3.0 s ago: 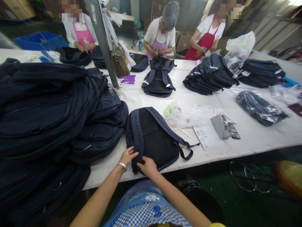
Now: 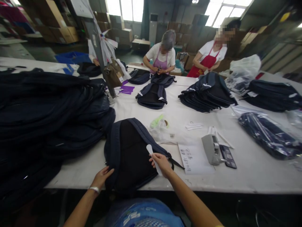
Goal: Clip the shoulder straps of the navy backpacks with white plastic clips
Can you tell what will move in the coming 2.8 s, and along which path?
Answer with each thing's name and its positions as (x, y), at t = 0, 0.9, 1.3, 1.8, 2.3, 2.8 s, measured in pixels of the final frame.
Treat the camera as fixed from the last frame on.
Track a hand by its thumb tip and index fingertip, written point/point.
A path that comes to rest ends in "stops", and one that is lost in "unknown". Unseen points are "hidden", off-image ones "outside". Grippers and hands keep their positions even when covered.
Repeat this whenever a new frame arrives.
white plastic clip: (154, 159) (118, 165) (120, 158) (122, 166) (105, 168) (104, 172)
left hand: (114, 168)/(110, 166) (109, 170)/(112, 164) (109, 170)/(112, 165) (109, 170)/(112, 165) (111, 171)/(112, 165) (108, 173)/(106, 168)
right hand: (152, 154)/(150, 156) (115, 167)/(114, 168) (125, 161)/(120, 160) (126, 164)/(125, 165) (117, 173)/(114, 175) (112, 176)/(115, 176)

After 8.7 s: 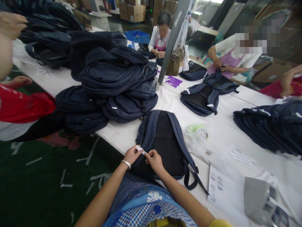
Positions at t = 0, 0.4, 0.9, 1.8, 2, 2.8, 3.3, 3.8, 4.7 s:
left hand: (143, 149)/(141, 146) (144, 149)/(143, 150) (142, 148)/(142, 148) (141, 147)/(142, 150) (140, 145)/(140, 148) (142, 146)/(142, 148) (141, 146)/(141, 148) (141, 149)/(141, 148) (186, 170)/(181, 172)
right hand: (146, 152)/(149, 154) (144, 156)/(147, 153) (147, 148)/(148, 153) (145, 155)/(150, 149) (146, 154)/(149, 152) (146, 154)/(149, 150) (145, 154)/(148, 150) (143, 148)/(144, 154) (191, 168)/(189, 169)

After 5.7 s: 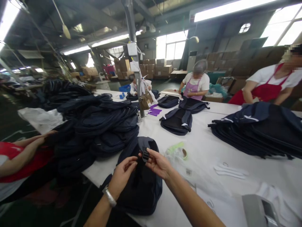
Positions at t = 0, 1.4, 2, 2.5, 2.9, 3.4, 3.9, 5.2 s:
navy backpack: (139, 177) (136, 172) (136, 169) (136, 170) (135, 170) (136, 167) (137, 166) (135, 174)
left hand: (137, 163)/(138, 158) (155, 185)/(151, 181) (152, 178)/(152, 181) (151, 177)/(152, 174) (149, 178)/(151, 176) (148, 175)/(151, 176) (153, 179)/(152, 175) (151, 190)/(150, 187)
right hand: (148, 149)/(144, 151) (152, 145)/(151, 146) (159, 170)/(156, 174) unknown

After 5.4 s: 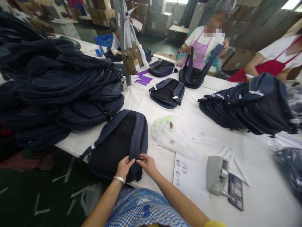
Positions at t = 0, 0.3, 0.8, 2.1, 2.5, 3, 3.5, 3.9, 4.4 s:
navy backpack: (119, 145) (117, 146) (132, 146) (117, 146) stops
white plastic clip: hidden hidden (158, 142) (163, 143) (166, 149) (163, 152) (155, 152) (151, 161) (149, 160)
right hand: (137, 161)/(138, 155) (144, 164)/(143, 159) (163, 149)/(162, 143) (167, 149)/(163, 147) (170, 143)/(169, 144) (176, 140)/(173, 140) (162, 148)/(160, 146) (158, 163)/(155, 158) (154, 162)/(151, 161)

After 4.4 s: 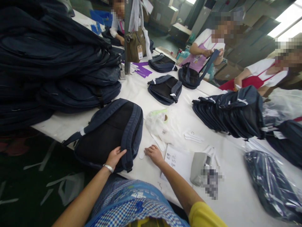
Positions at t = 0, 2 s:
navy backpack: (109, 134) (113, 140)
right hand: (146, 154)/(143, 152) (125, 154)/(124, 152)

